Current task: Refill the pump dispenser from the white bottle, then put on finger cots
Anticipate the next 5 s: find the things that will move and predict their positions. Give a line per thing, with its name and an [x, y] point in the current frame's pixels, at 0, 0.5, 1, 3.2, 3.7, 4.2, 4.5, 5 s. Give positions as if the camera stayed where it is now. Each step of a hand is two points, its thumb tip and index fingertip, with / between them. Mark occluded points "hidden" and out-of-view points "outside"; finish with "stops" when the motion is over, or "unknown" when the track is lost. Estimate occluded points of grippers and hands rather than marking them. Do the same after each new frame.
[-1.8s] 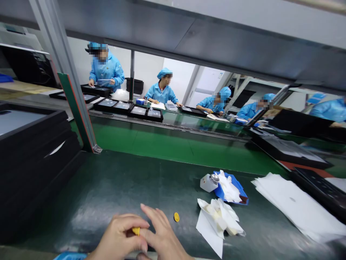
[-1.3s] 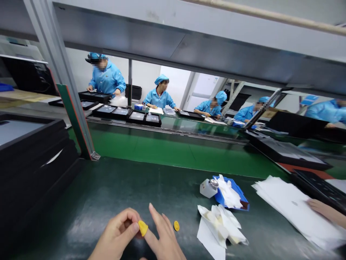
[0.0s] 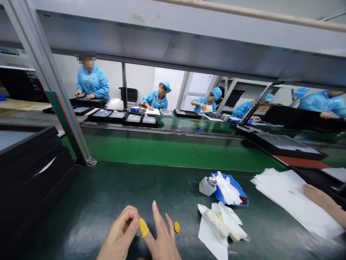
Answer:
yellow finger cot: [143, 227] [144, 223] [151, 223] [180, 221] [173, 218] [172, 198] [171, 200] [166, 207]
yellow finger cot: [177, 227] [177, 227] [177, 227] [178, 226] [163, 231] [161, 209] [159, 215] [156, 219]
left hand: [139, 215]/[135, 226] [150, 228]/[139, 212] [149, 218]/[145, 218] [156, 228]/[148, 224] [158, 233]/[154, 222] [151, 210]/[151, 212] [150, 208]/[150, 205] [156, 218]/[155, 224]
right hand: [145, 252]/[137, 218] [157, 248]/[141, 220] [155, 237]/[145, 214] [181, 234]/[179, 231] [169, 229]/[164, 225] [165, 208]/[164, 199] [162, 212]/[163, 201] [161, 219]/[156, 209]

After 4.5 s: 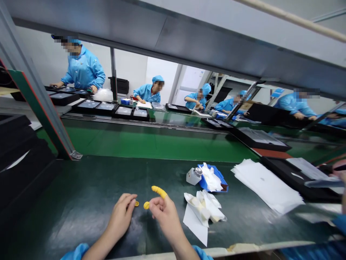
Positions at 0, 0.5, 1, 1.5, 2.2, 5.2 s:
yellow finger cot: [159, 191] [153, 197] [157, 196] [159, 194] [158, 199] [169, 218]
yellow finger cot: [146, 206] [143, 210] [143, 217] [145, 231] [147, 231] [155, 221]
left hand: [138, 200]/[139, 196] [143, 209]/[142, 215] [145, 220]/[145, 213] [155, 236]/[155, 225] [156, 239]/[154, 228] unknown
right hand: [150, 202]/[151, 192] [148, 210]/[144, 200] [144, 214]/[149, 193] [148, 231]/[150, 189] [149, 229]/[149, 197] [159, 218]/[164, 215]

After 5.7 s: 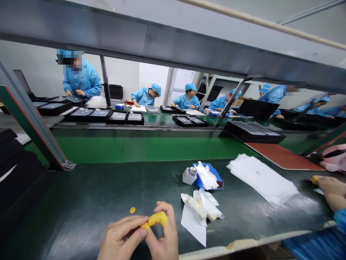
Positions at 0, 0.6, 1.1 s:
yellow finger cot: [158, 218] [158, 205] [162, 204]
yellow finger cot: [145, 225] [144, 237] [148, 230]
left hand: [150, 228]/[148, 221] [150, 249]/[151, 236] [149, 238]/[150, 218]
right hand: [148, 223]/[151, 217] [142, 231]/[148, 204] [146, 221]/[155, 197]

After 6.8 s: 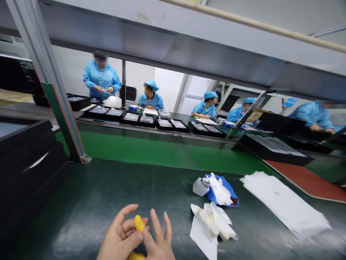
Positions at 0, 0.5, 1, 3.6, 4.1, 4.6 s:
yellow finger cot: [139, 223] [141, 224] [143, 222] hidden [149, 197] [150, 202]
yellow finger cot: [137, 256] [139, 256] [140, 257] hidden [142, 219] [142, 227]

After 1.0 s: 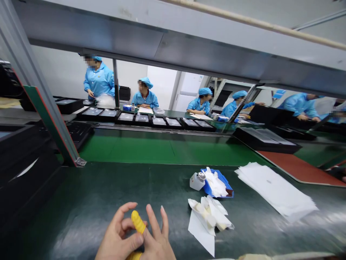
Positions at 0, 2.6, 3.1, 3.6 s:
yellow finger cot: [138, 222] hidden [145, 196] [146, 201]
yellow finger cot: [136, 256] hidden [138, 219] [139, 226]

